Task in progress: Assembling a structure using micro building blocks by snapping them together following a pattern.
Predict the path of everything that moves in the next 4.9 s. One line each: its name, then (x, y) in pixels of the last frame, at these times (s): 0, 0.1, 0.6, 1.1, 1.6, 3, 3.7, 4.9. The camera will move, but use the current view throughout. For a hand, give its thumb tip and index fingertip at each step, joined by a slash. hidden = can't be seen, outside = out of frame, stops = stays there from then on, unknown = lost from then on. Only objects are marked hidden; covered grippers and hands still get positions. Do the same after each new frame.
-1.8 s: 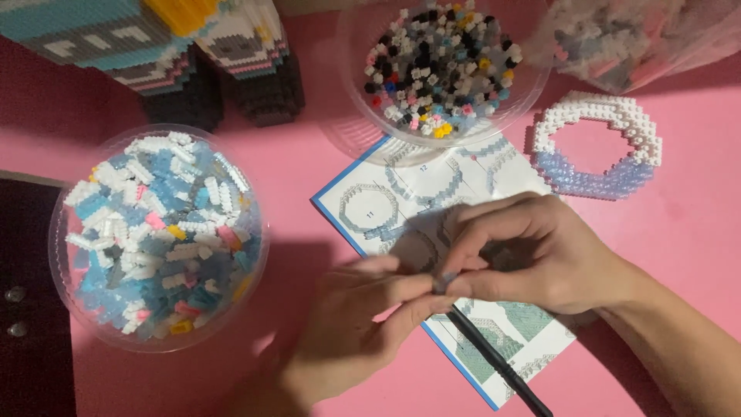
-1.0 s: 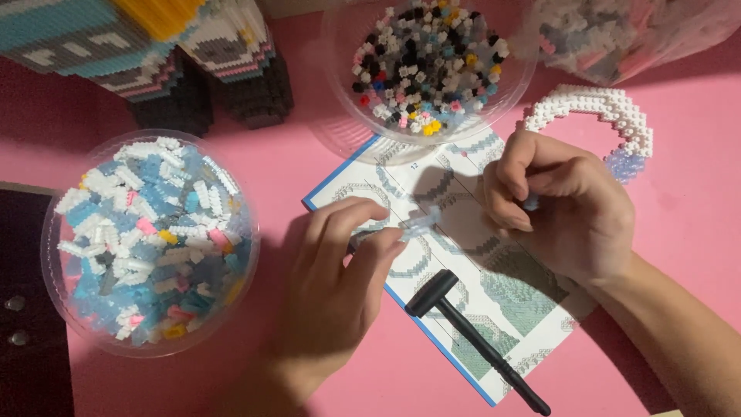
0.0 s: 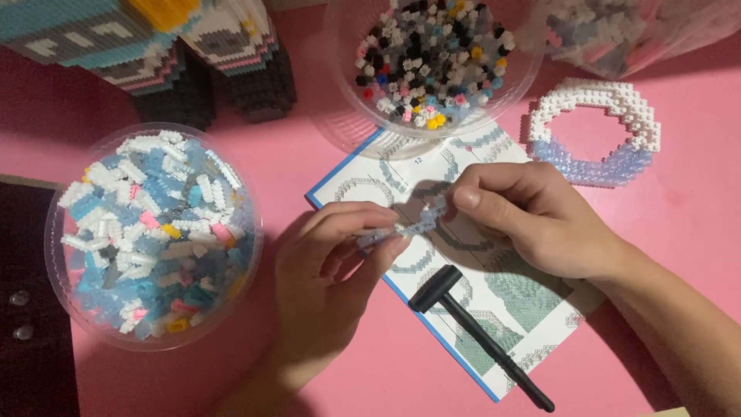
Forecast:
translucent blue micro-block strip assembly: (403, 229) (402, 231) (400, 232) (401, 233) (391, 246) (387, 257) (401, 243) (414, 259)
small translucent blue brick: (505, 204) (504, 206) (501, 206) (500, 211) (489, 223) (458, 208) (447, 215) (426, 253)
left hand: (399, 242)/(392, 225) (400, 244)/(392, 225) (390, 234)/(377, 198) (393, 236)/(410, 220) (411, 251)/(417, 243) (409, 266)/(417, 245) (400, 245)/(419, 250) (407, 250)/(423, 263)
right hand: (459, 194)/(471, 233) (453, 205)/(458, 228) (450, 219)/(451, 238) (445, 226)/(443, 241) (435, 253)/(424, 258) (459, 224)/(436, 212) (450, 232)/(443, 216) (436, 256)/(431, 253)

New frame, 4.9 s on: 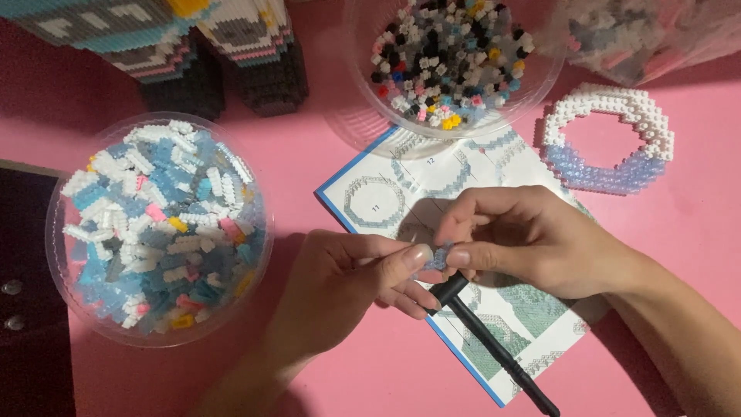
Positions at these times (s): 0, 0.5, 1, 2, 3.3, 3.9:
translucent blue micro-block strip assembly: (428, 262) (432, 269) (433, 274) (434, 279) (434, 278) (428, 270)
left hand: (423, 253)/(436, 266) (428, 260)/(435, 275) (426, 265)/(435, 280) (427, 269)/(437, 285) (426, 271)/(437, 286) (415, 262)/(434, 273)
right hand: (451, 260)/(446, 256) (460, 259)/(448, 267) (455, 262)/(446, 270) (457, 266)/(446, 274) stops

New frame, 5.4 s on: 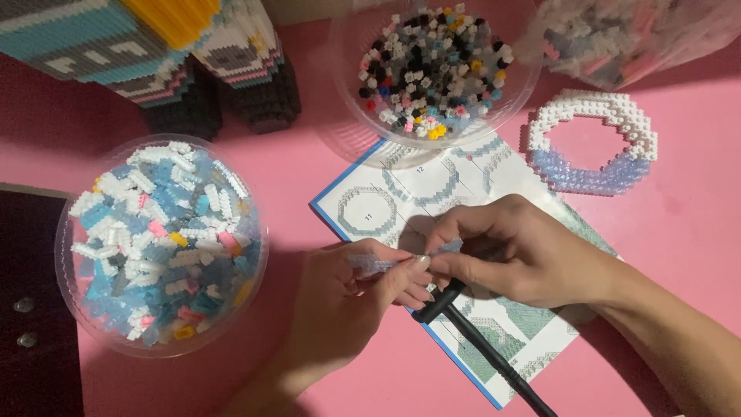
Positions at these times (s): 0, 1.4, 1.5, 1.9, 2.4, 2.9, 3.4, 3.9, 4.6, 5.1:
translucent blue micro-block strip assembly: (394, 263) (427, 231) (426, 237) (418, 226) (419, 214) (420, 213) (424, 213) (424, 221) (422, 220) (416, 223)
left hand: (419, 262)/(421, 275) (359, 219)/(393, 217) (348, 212)/(392, 223) (354, 215)/(392, 224) (354, 211)/(380, 205) (357, 212)/(378, 203) (357, 217)/(373, 206) (376, 230)/(381, 217) (378, 236)/(384, 211) (382, 236)/(384, 214)
right hand: (435, 264)/(434, 270) (477, 215)/(466, 199) (474, 211)/(461, 196) (464, 203)/(454, 188) (466, 194)/(455, 176) (465, 193)/(457, 178) (467, 194)/(458, 177) (460, 202)/(454, 186) (467, 198)/(459, 182) (459, 205)/(454, 190)

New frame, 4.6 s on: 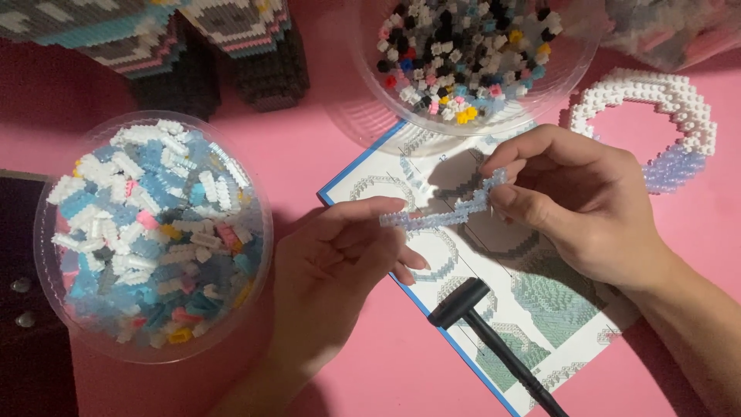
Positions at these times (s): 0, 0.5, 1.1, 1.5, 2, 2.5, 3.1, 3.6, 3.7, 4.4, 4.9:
translucent blue micro-block strip assembly: (447, 217) (440, 220) (423, 229) stops
left hand: (397, 234)/(403, 205) (402, 234)/(403, 208) (421, 247)/(410, 211) (419, 238)/(413, 214) (418, 237)/(413, 215) (415, 234)/(411, 216) (418, 239)/(413, 217) (419, 239)/(414, 219) (417, 239)/(413, 219) (416, 235)/(411, 214) (409, 233)/(408, 212)
right hand: (499, 193)/(490, 174) (490, 201)/(484, 183) (477, 220)/(471, 198) (482, 213)/(470, 199) (462, 241)/(460, 200) (468, 239)/(462, 198) (476, 223)/(468, 205) (465, 224)/(466, 205) (469, 226)/(467, 205) (493, 192)/(470, 195) (480, 225)/(467, 205)

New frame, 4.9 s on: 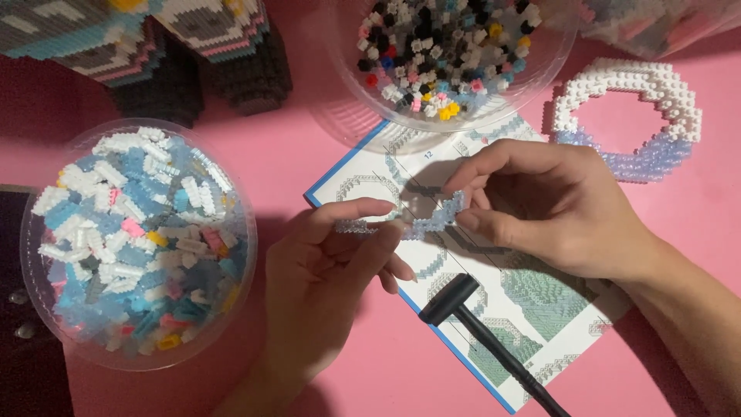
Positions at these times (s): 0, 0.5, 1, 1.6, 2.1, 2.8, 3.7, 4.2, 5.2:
left hand: (392, 231)/(391, 210) (392, 231)/(391, 210) (400, 235)/(399, 218) (395, 233)/(397, 216) (399, 233)/(402, 219) (396, 232)/(401, 218) (403, 233)/(405, 223) (404, 238)/(404, 224) (397, 235)/(399, 221)
right hand: (463, 221)/(449, 201) (459, 230)/(450, 200) (452, 234)/(445, 206) (450, 239)/(443, 207) (453, 218)/(445, 206) (469, 206)/(447, 209) (452, 227)/(449, 210) (454, 221)/(448, 211) (462, 230)/(451, 207)

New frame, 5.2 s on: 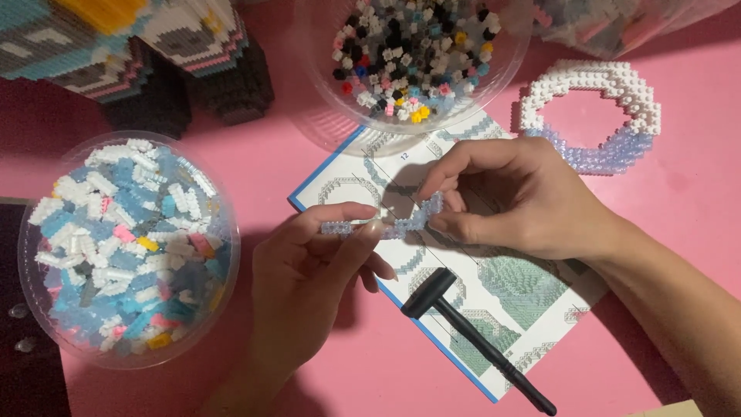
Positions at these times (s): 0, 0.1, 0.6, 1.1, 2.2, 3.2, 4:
translucent blue micro-block strip assembly: (387, 228) (387, 228) (386, 229) (383, 228) (319, 251) (310, 268) (326, 239)
left hand: (372, 231)/(375, 218) (373, 231)/(377, 218) (375, 231)/(378, 216) (373, 231)/(376, 216) (400, 255)/(418, 260) (389, 267)/(403, 270) (356, 230)/(390, 227)
right hand: (434, 225)/(422, 204) (435, 221)/(423, 202) (439, 207)/(425, 205) (438, 204)/(421, 197) (163, 198)/(183, 191) (62, 191)/(95, 200) (500, 199)/(492, 200)

